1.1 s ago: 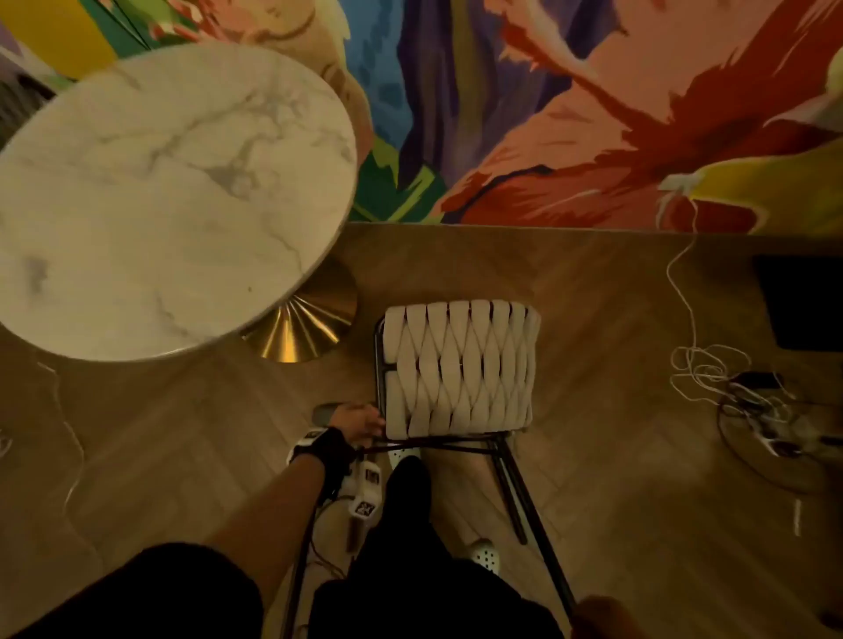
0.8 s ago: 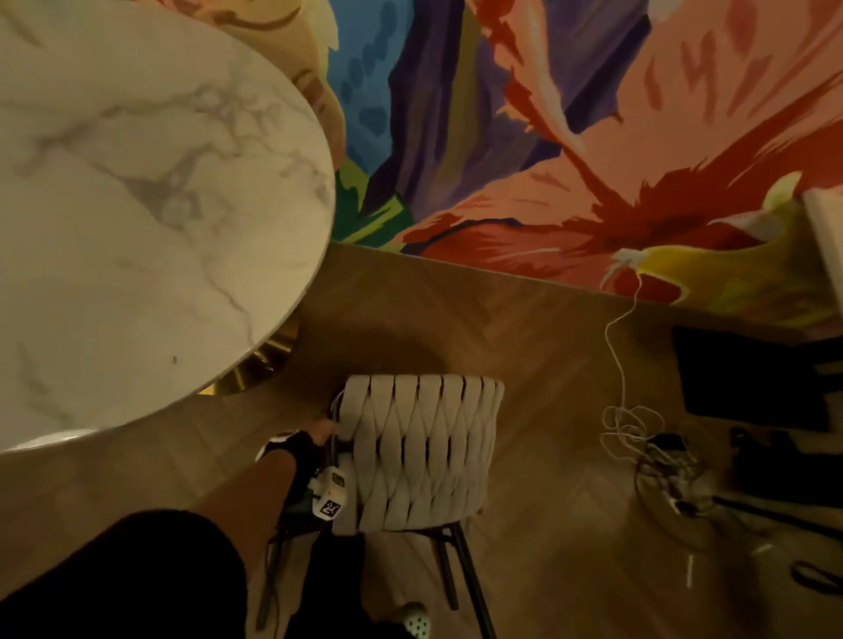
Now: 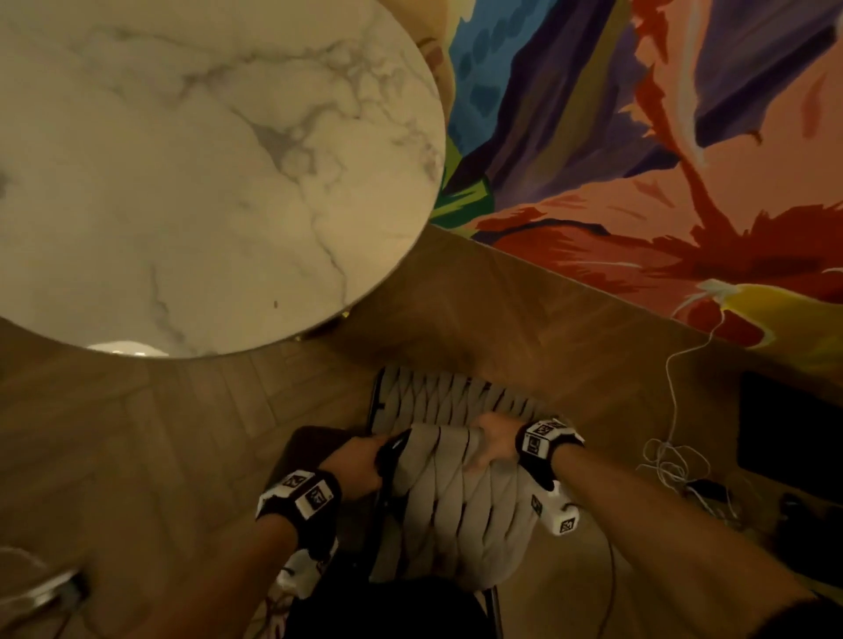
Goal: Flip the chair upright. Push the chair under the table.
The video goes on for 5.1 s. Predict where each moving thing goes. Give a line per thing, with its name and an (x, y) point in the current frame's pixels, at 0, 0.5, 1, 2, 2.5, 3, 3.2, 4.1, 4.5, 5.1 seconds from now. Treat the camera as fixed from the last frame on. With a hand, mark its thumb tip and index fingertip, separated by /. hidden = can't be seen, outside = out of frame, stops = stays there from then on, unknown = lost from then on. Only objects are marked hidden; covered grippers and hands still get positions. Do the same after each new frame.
gray chair with woven backrest: (421, 481) (504, 401) (511, 445) (480, 518) (490, 485) (511, 394) (514, 361) (510, 279) (515, 277) (521, 261)
left hand: (386, 471)/(400, 450) (281, 531)/(291, 527) outside outside outside (249, 571)/(257, 587) (249, 584)/(255, 600) (298, 368)/(303, 378) (323, 383)/(328, 393) (371, 383)/(378, 389)
right hand: (468, 474)/(469, 445) (536, 489)/(538, 456) (492, 621)/(490, 588) outside outside/(499, 637) (521, 526)/(512, 519) (521, 479)/(513, 481) (525, 396)/(517, 404) (635, 382)/(627, 389) (624, 296)/(624, 306)

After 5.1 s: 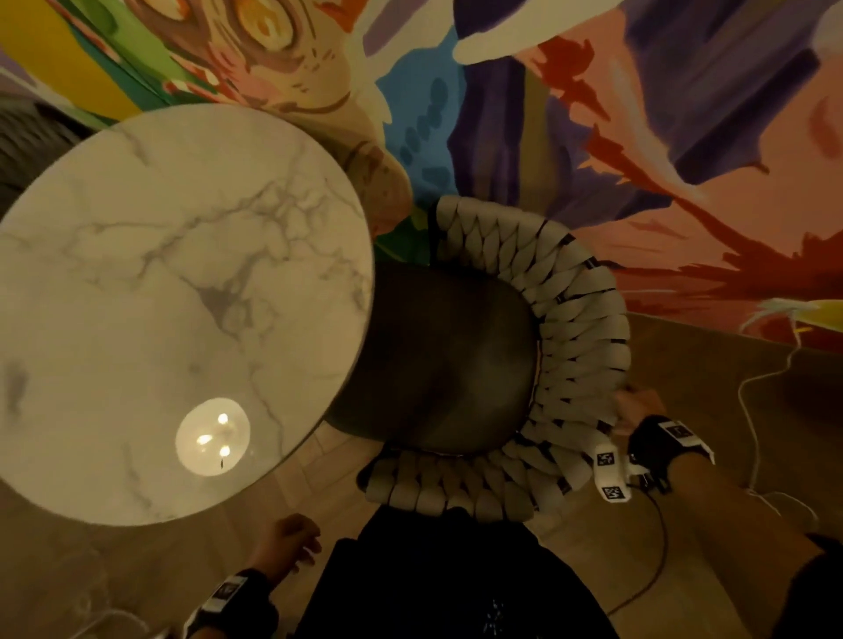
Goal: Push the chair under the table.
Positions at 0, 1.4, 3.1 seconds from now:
gray chair with woven backrest: (481, 358) (466, 360) (461, 378)
left hand: (313, 533)/(317, 542) (376, 485)/(371, 467) outside
right hand: (601, 390)/(610, 394) (587, 404)/(594, 400) (524, 492)/(549, 476)

